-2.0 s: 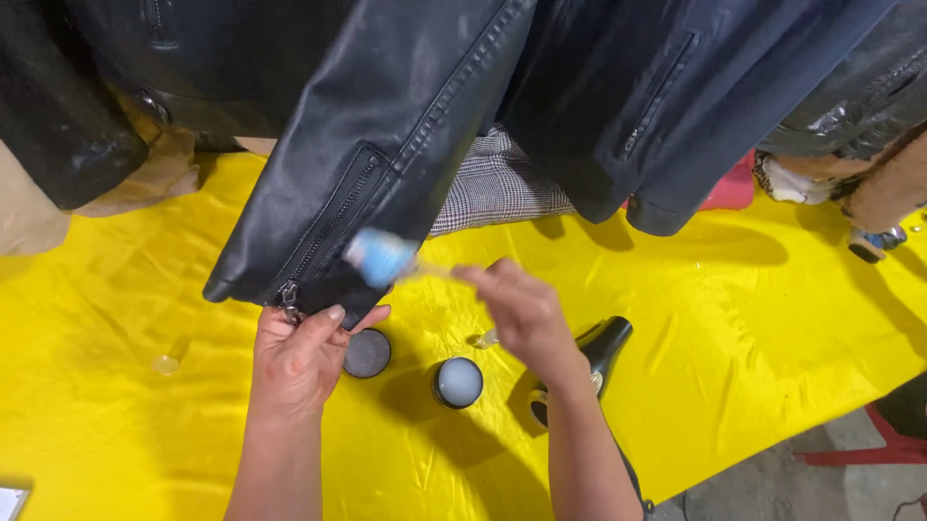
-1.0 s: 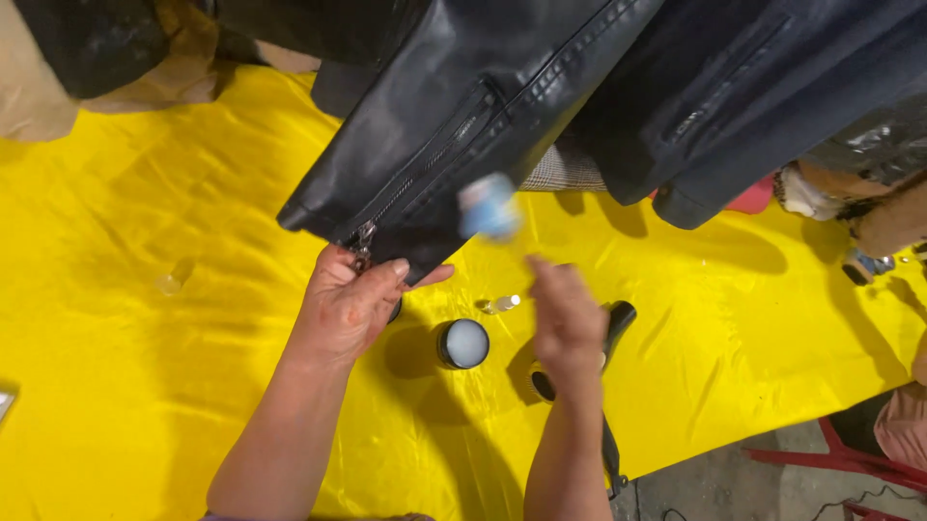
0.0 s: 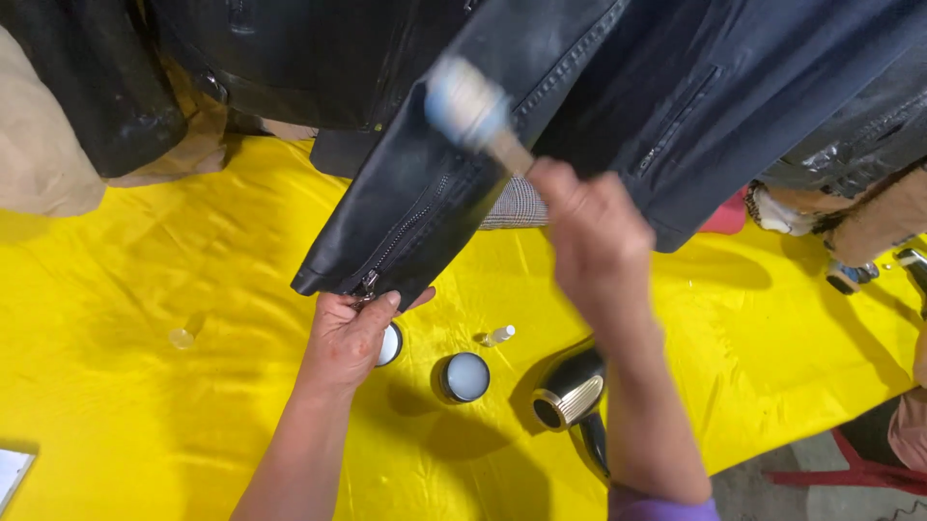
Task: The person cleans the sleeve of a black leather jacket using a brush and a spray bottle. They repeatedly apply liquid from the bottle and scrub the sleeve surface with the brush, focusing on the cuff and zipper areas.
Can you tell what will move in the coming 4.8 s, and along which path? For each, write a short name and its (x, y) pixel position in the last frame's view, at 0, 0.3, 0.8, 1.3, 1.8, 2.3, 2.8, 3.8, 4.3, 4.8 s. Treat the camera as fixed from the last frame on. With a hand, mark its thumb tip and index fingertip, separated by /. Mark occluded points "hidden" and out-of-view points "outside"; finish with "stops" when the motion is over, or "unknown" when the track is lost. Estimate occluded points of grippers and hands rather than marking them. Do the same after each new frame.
black leather jacket sleeve: (442, 156) (446, 150) (506, 160) (482, 149) (466, 142) (451, 140) (451, 130) (389, 280) (376, 255) (397, 217)
wooden-handled brush with blue and white head: (503, 145) (496, 131) (569, 155) (520, 293) (451, 291) (556, 131) (517, 80) (457, 420) (454, 401) (454, 401)
small spray bottle with white top: (498, 336) (498, 336) (498, 336) (498, 336) (498, 336) (498, 336) (498, 336) (498, 336) (504, 333) (546, 308)
left hand: (417, 289)/(414, 256) (395, 291)/(413, 266) (383, 282)/(409, 244) (367, 267)/(405, 258) (399, 289)/(383, 233) (375, 270)/(381, 239) (377, 261)/(384, 234) (339, 261)/(359, 247) (348, 271)/(360, 243) (376, 277)/(386, 264)
right hand: (558, 210)/(539, 177) (569, 186)/(540, 153) (633, 215)/(606, 199) (599, 320)/(573, 295) (521, 314)/(487, 293) (594, 198)/(577, 156) (582, 153)/(556, 116) (475, 452)/(473, 436) (492, 338)/(514, 320) (549, 324)/(551, 281)

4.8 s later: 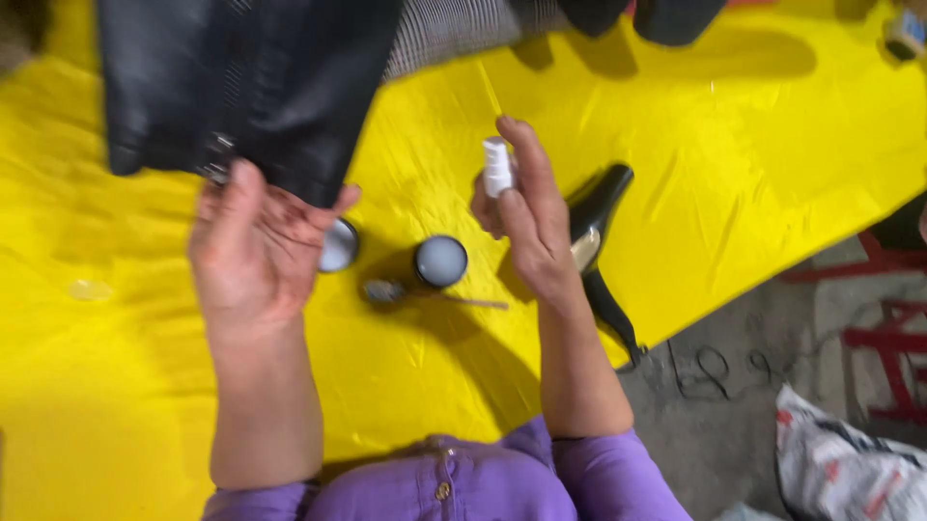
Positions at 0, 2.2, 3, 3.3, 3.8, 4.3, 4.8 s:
black leather jacket sleeve: (246, 72) (267, 110) (245, 58) outside outside outside (331, 63)
small spray bottle with white top: (497, 171) hidden hidden (264, 71) (420, 112) (385, 204) (382, 177)
left hand: (250, 174)/(260, 150) (258, 145)/(257, 132) (280, 163)/(264, 143) (274, 158)/(265, 113) (259, 172)/(250, 139) (273, 178)/(272, 183) (261, 171)/(295, 136)

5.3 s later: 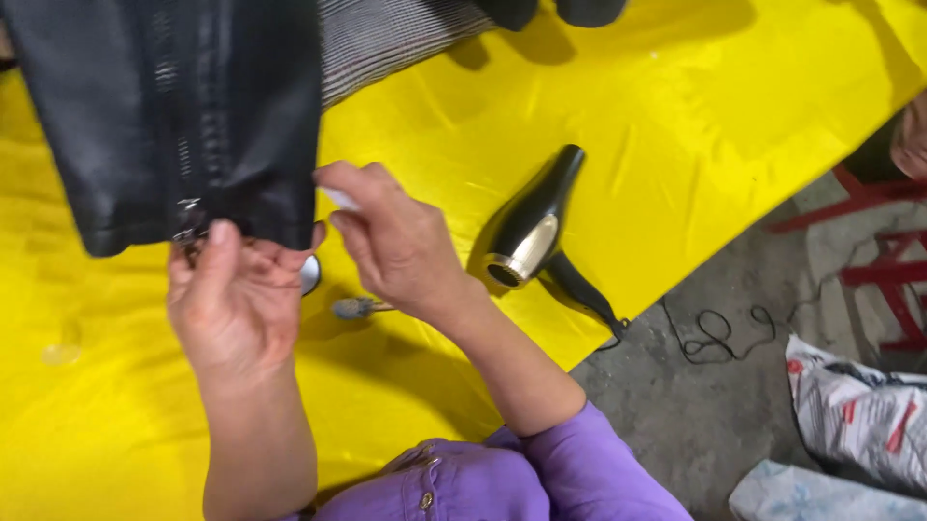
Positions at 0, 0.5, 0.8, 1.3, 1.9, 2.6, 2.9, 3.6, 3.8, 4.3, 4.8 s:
black leather jacket sleeve: (181, 101) (219, 104) (210, 148) (190, 171) (201, 164) (224, 121) (252, 131) (259, 20) (250, 33) (272, 213) (240, 176)
small spray bottle with white top: (343, 201) (344, 206) (420, 138) (438, 203) (432, 210) stops
left hand: (233, 228)/(209, 194) (243, 230)/(215, 210) (240, 224)/(216, 218) (227, 232)/(200, 212) (209, 221)/(186, 199) (195, 233)/(225, 265) (187, 232)/(221, 197) (307, 217)/(286, 190) (295, 230)/(277, 194) (262, 220)/(232, 199) (272, 212)/(277, 206)
right hand: (347, 214)/(324, 180) (337, 221)/(325, 186) (410, 150)/(407, 100) (428, 203)/(429, 194) (567, 287)/(583, 250) (548, 286)/(564, 261) (549, 289)/(569, 267) (496, 219)/(458, 197) (373, 170)/(295, 148) (438, 323)/(423, 311) (420, 317)/(425, 317)

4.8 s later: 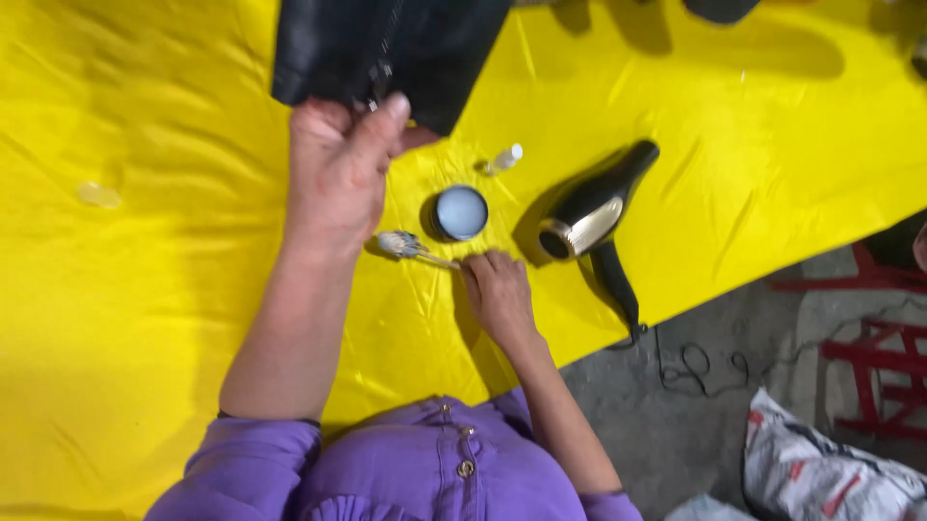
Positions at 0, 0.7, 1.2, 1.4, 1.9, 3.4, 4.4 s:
black leather jacket sleeve: (388, 51) outside outside outside outside outside outside
wooden-handled brush with blue and white head: (432, 258) (522, 287) (517, 282) (529, 242) (598, 31) (539, 131) outside
left hand: (408, 100)/(410, 96) (399, 120)/(388, 54) (414, 115)/(404, 65) (416, 121)/(406, 77) (418, 140)/(414, 100) (439, 139)/(450, 102) (359, 89)/(357, 42)
right hand: (462, 267)/(466, 269) (538, 321)/(527, 299) (540, 307)/(528, 286) (557, 264)/(545, 241) (629, 101)/(615, 45) (566, 179)/(543, 136) (627, 17)/outside

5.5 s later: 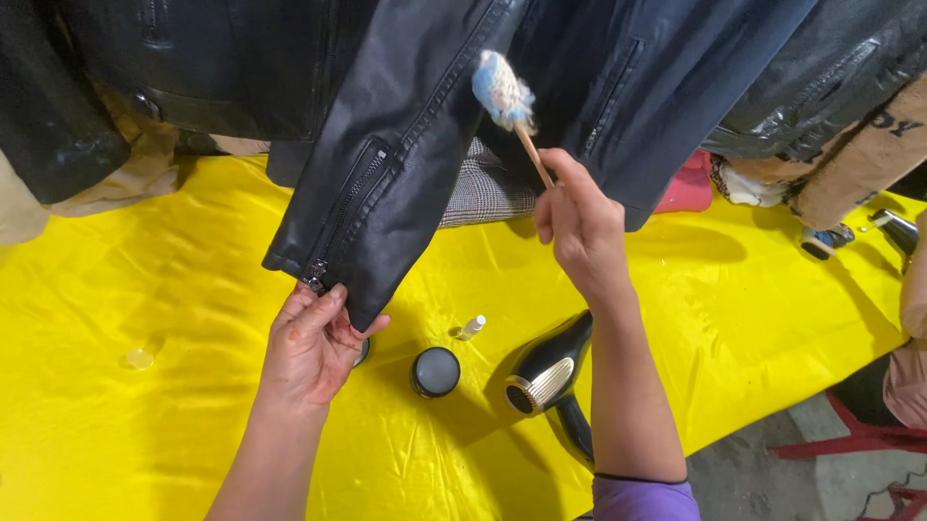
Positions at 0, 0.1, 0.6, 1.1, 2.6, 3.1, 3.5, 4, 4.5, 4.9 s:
black leather jacket sleeve: (398, 133) (396, 134) (420, 150) (418, 158) (437, 152) (450, 159) (447, 159) (460, 154) (484, 132) (483, 153)
wooden-handled brush with blue and white head: (524, 135) (496, 160) (532, 190) (503, 165) (466, 304) (485, 237) (435, 105) (437, 95) (472, 176) (498, 218)
left hand: (335, 291)/(333, 259) (336, 292)/(333, 258) (341, 295)/(352, 280) (342, 293)/(366, 271) (381, 302)/(380, 276) (403, 301)/(397, 275) (409, 297)/(403, 277) (407, 295)/(406, 279) (425, 291)/(431, 291) (429, 296)/(421, 281)
right hand: (557, 192)/(538, 156) (534, 212)/(511, 176) (551, 245)/(538, 210) (526, 216)/(506, 183) (503, 328)/(469, 307) (527, 276)/(496, 247) (506, 126)/(470, 114) (524, 114)/(474, 97) (528, 210)/(494, 178) (547, 249)/(522, 226)

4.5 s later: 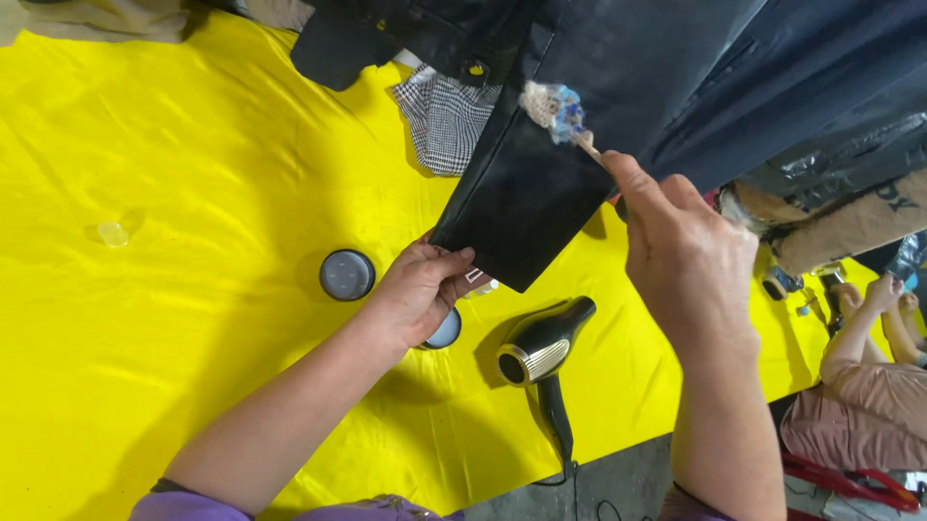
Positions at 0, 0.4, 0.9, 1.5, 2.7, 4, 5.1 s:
black leather jacket sleeve: (594, 94) (578, 116) (550, 146) (518, 168) (524, 172) (542, 167) (531, 183)
wooden-handled brush with blue and white head: (585, 142) (587, 194) (554, 287) (548, 295) (552, 244) (595, 113) (605, 238)
left hand: (474, 247)/(477, 249) (474, 253)/(463, 234) (461, 253)/(460, 223) (447, 255)/(447, 230) (464, 259)/(467, 233) (470, 255)/(475, 278) (470, 258)/(467, 238)
right hand: (635, 197)/(611, 152) (630, 241)/(610, 210) (601, 326)/(565, 297) (586, 332)/(557, 305) (571, 295)/(563, 256) (649, 172)/(611, 127) (627, 283)/(616, 255)

